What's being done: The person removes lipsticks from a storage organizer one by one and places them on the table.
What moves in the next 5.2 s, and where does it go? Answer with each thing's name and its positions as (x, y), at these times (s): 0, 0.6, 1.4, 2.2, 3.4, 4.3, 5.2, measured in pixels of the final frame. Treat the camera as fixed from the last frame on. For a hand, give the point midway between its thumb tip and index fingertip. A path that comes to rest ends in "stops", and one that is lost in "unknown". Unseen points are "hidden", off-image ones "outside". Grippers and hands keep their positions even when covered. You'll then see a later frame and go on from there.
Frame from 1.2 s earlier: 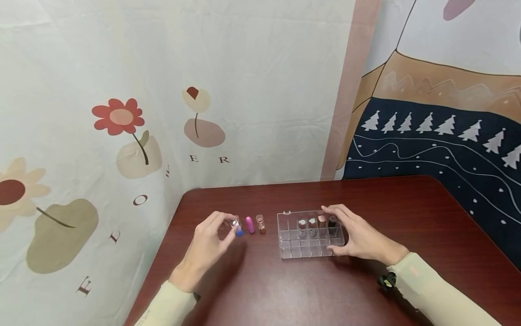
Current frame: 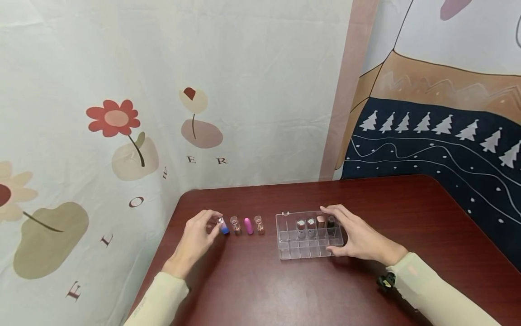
left hand: (214, 222) (214, 222) (214, 219) (236, 215) (287, 224) (296, 227) (295, 225)

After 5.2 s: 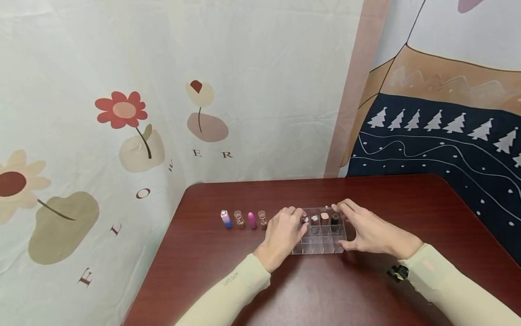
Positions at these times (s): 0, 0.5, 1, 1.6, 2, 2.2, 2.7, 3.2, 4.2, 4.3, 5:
brown lipstick with shiny silver top: (305, 220) (305, 220) (306, 220) (305, 216) (304, 214) (303, 213) (293, 210) (282, 212) (266, 217) (265, 217) (261, 223)
left hand: (298, 221) (298, 221) (299, 219) (299, 215) (299, 213) (297, 211) (288, 209) (276, 210) (260, 215) (258, 216) (254, 224)

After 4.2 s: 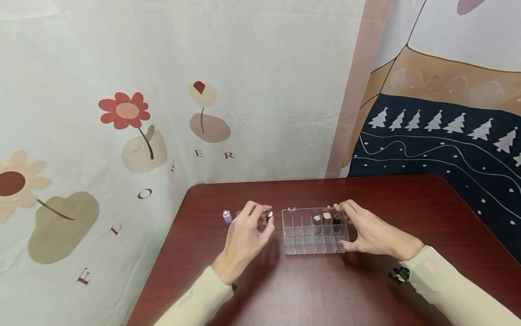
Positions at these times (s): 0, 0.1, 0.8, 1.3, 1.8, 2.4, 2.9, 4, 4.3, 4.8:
brown lipstick with shiny silver top: (269, 216) (267, 217) (263, 223) (264, 226) (264, 227) (263, 228) stops
left hand: (262, 214) (261, 216) (256, 224) (256, 226) (256, 228) (256, 229) (255, 230) (261, 226) (275, 221) (299, 219)

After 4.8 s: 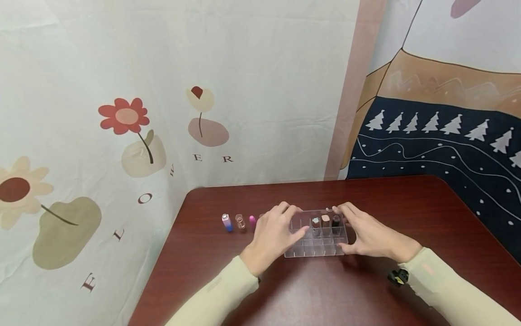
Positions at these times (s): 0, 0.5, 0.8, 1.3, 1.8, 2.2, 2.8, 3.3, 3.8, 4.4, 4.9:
brown lipstick with shiny silver top: (316, 224) (316, 224) (316, 224) (315, 221) (316, 221) (316, 221) (315, 221) (316, 219) (310, 216) (293, 213) (282, 212)
left hand: (297, 221) (310, 222) (312, 222) (310, 225) (310, 223) (310, 222) (310, 220) (311, 219) (307, 217) (290, 212) (278, 211)

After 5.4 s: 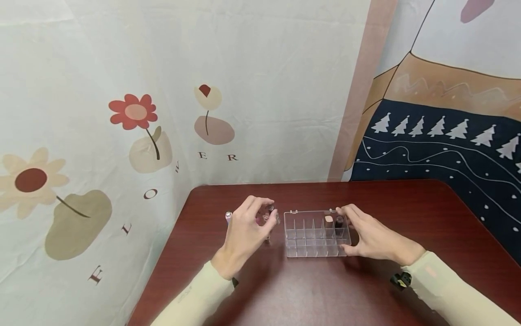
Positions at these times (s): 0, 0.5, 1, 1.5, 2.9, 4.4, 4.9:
brown lipstick with shiny silver top: (269, 210) (260, 210) (255, 211) (248, 214) (251, 226) stops
left hand: (266, 209) (255, 210) (250, 210) (244, 214) (246, 227) stops

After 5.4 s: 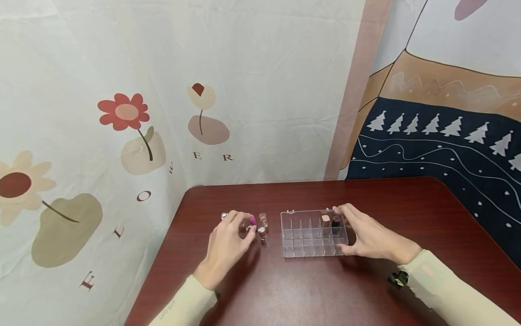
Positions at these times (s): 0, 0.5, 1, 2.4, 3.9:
left hand: (245, 225) (268, 221) (301, 221) (322, 224) (320, 220)

